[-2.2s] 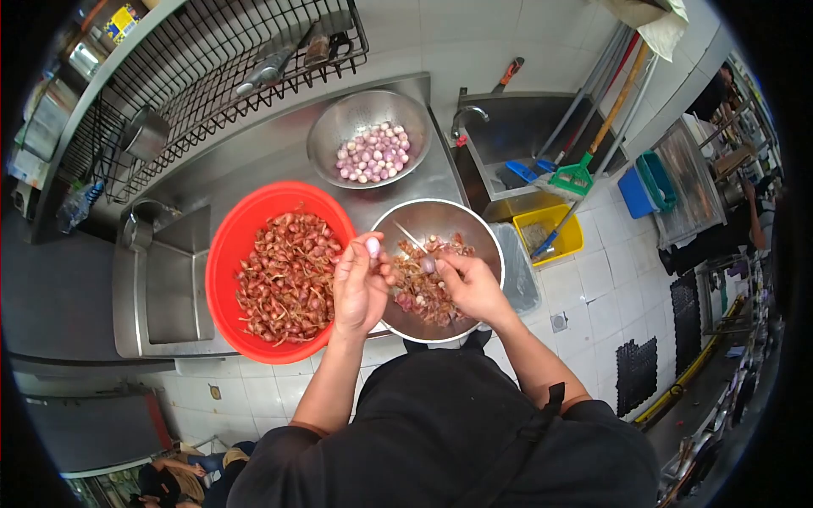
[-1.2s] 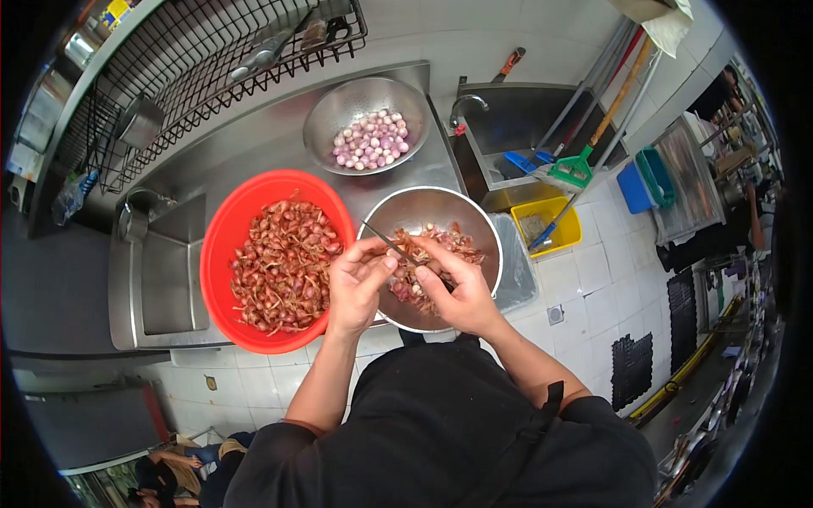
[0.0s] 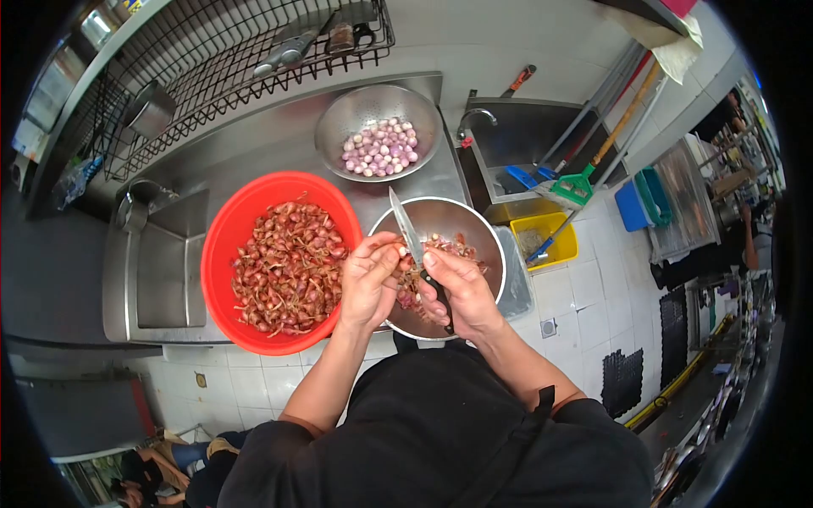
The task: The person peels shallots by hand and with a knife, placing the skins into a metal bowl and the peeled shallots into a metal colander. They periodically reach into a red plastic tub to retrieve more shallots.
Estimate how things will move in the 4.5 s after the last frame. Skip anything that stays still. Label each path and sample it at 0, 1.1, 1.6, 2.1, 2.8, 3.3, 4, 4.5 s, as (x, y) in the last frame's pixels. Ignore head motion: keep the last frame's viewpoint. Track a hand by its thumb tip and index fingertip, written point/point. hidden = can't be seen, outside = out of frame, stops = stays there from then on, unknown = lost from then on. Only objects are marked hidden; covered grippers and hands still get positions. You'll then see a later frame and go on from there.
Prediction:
black-handled paring knife: (417, 251) (456, 261) (420, 255) (414, 259) (438, 257) (431, 249) (427, 240) (438, 247)
small shallot: (400, 250) (428, 253) (394, 253) (408, 259) (411, 251) (414, 255) (442, 261) (412, 266)
left hand: (390, 249)/(392, 233) (423, 256)/(420, 236) (389, 255)/(388, 238) (405, 262)/(401, 242) (408, 258)/(406, 237) (401, 257)/(409, 237) (404, 261)/(410, 238) (419, 270)/(414, 250)
right hand: (430, 254)/(409, 253) (468, 273)/(469, 255) (437, 270)/(442, 256) (432, 276)/(424, 249) (443, 266)/(430, 239) (448, 255)/(423, 248) (449, 255)/(427, 250) (451, 261)/(438, 245)

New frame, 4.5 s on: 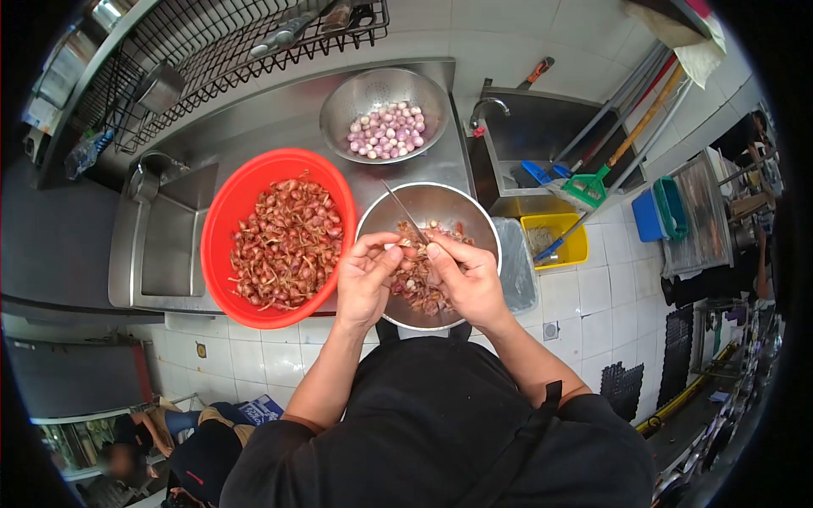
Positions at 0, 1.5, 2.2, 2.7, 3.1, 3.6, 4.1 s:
black-handled paring knife: (419, 232) (447, 270) (387, 249) (422, 249) (419, 246) (436, 257) (393, 244)
small shallot: (393, 250) (433, 271) (374, 256) hidden hidden hidden hidden
left hand: (399, 255)/(396, 234) (428, 269)/(414, 246) (366, 255)/(355, 235) (341, 130)/(331, 115) (354, 249)/(357, 235) (249, 220)/(245, 213) (361, 242)/(360, 222)
right hand: (430, 248)/(420, 230) (468, 279)/(454, 252) (401, 258)/(391, 240) (427, 260)/(421, 271) (421, 252)/(431, 267) (427, 267)/(433, 247) (409, 266)/(407, 241)

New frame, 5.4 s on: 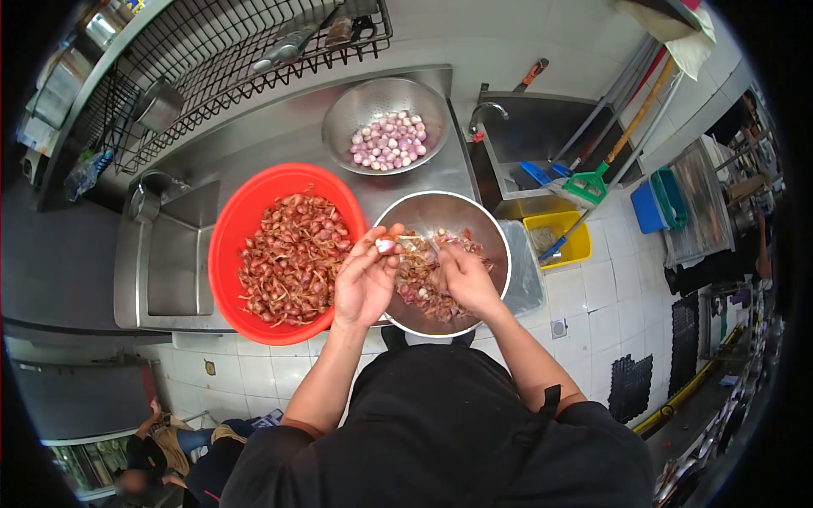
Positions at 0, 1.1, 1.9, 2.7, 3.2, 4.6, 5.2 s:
black-handled paring knife: (437, 253) (418, 241) (434, 235) (411, 253) (422, 252) (424, 240) (419, 260)
small shallot: (385, 245) (411, 249) (387, 238) (397, 243) (401, 243) (392, 248) (395, 255)
left hand: (369, 242)/(381, 225) (408, 257)/(399, 236) (375, 237)/(385, 217) (392, 244)/(396, 226) (392, 248)/(398, 227) (390, 256)/(388, 227) (394, 262)/(388, 232)
right hand: (437, 249)/(428, 245) (431, 256)/(424, 228) (451, 257)/(449, 245) (427, 263)/(422, 229) (427, 261)/(412, 233) (438, 259)/(426, 230) (427, 272)/(413, 246)

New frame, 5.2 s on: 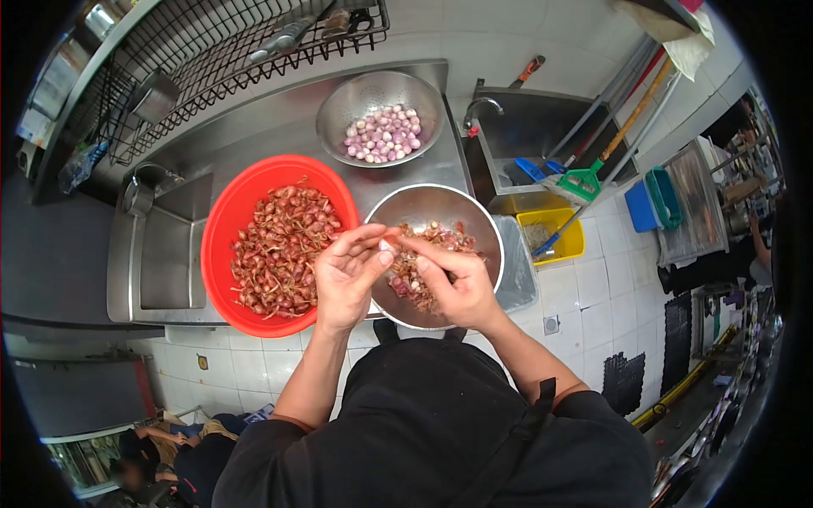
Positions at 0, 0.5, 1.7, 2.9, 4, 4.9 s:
black-handled paring knife: (412, 250) (395, 261) (436, 243) (442, 256) (408, 249) (437, 224)
purple shallot: hidden hidden hidden hidden (400, 254) (380, 235)
left hand: (386, 253)/(381, 222) (388, 258)/(382, 231) (349, 175)/(343, 183) (257, 226)/(250, 229) (403, 255)/(387, 239) (368, 236)/(378, 218)
right hand: (420, 262)/(406, 236) (412, 276)/(399, 238) (442, 252)/(445, 264) (452, 263)/(452, 250) (420, 262)/(413, 229) (447, 227)/(438, 224)

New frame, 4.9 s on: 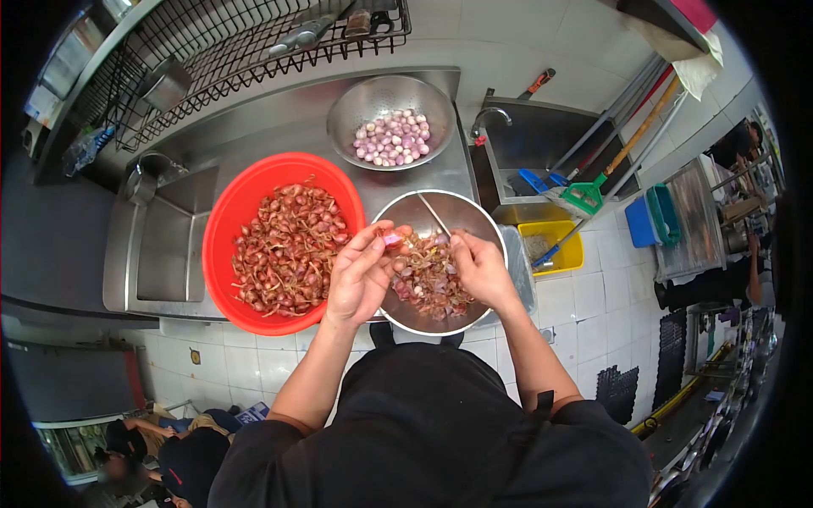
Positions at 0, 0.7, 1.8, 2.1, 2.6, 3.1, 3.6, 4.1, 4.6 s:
black-handled paring knife: (446, 230) (412, 239) (408, 260) (412, 245) (428, 245) (419, 235) (407, 246) (399, 249) (414, 251)
purple shallot: (391, 237) (405, 251) (399, 246) (401, 252) (396, 247) (401, 245) (396, 245) stops
left hand: (379, 238)/(390, 220) (410, 256)/(402, 235) (399, 254)/(390, 231) (394, 255)/(392, 234) (392, 254)/(391, 227) (402, 255)/(393, 222) (397, 253)/(388, 224) (394, 253)/(383, 227) (385, 243)/(393, 218)
right hand: (455, 234)/(446, 230) (423, 263)/(422, 229) (420, 274)/(415, 239) (427, 267)/(417, 239) (434, 264)/(428, 233) (434, 254)/(424, 229) (421, 263)/(413, 233) (417, 263)/(407, 234) (416, 259)/(404, 236)

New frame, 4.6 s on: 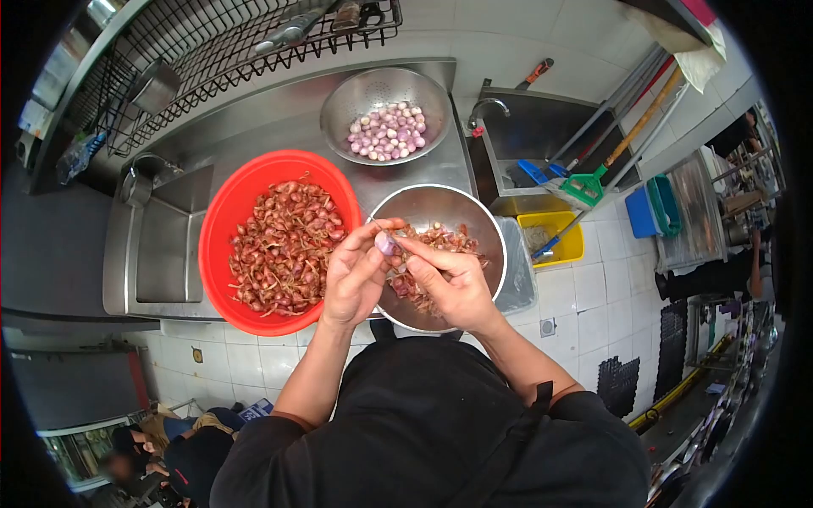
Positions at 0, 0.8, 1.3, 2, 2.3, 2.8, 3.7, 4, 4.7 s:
black-handled paring knife: (409, 251) (401, 256) (422, 221) (419, 227) (428, 228) (434, 250) (429, 240) (431, 251) (418, 250)
reddish unpeeled shallot: hidden hidden hidden hidden hidden hidden hidden (266, 226) (410, 256)
left hand: (379, 245)/(387, 218) (393, 254)/(390, 226) (390, 256)/(382, 227) (386, 253)/(390, 231) (380, 246)/(387, 223) (374, 153)/(337, 123) (265, 242)/(259, 228) (286, 227)/(275, 214) (413, 259)/(405, 238)
right hand: (411, 260)/(399, 236) (416, 274)/(407, 233) (434, 246)/(430, 214) (431, 253)/(420, 230) (439, 245)/(430, 219) (434, 255)/(438, 232) (434, 249)/(437, 241) (432, 258)/(430, 256) (428, 264)/(423, 233)

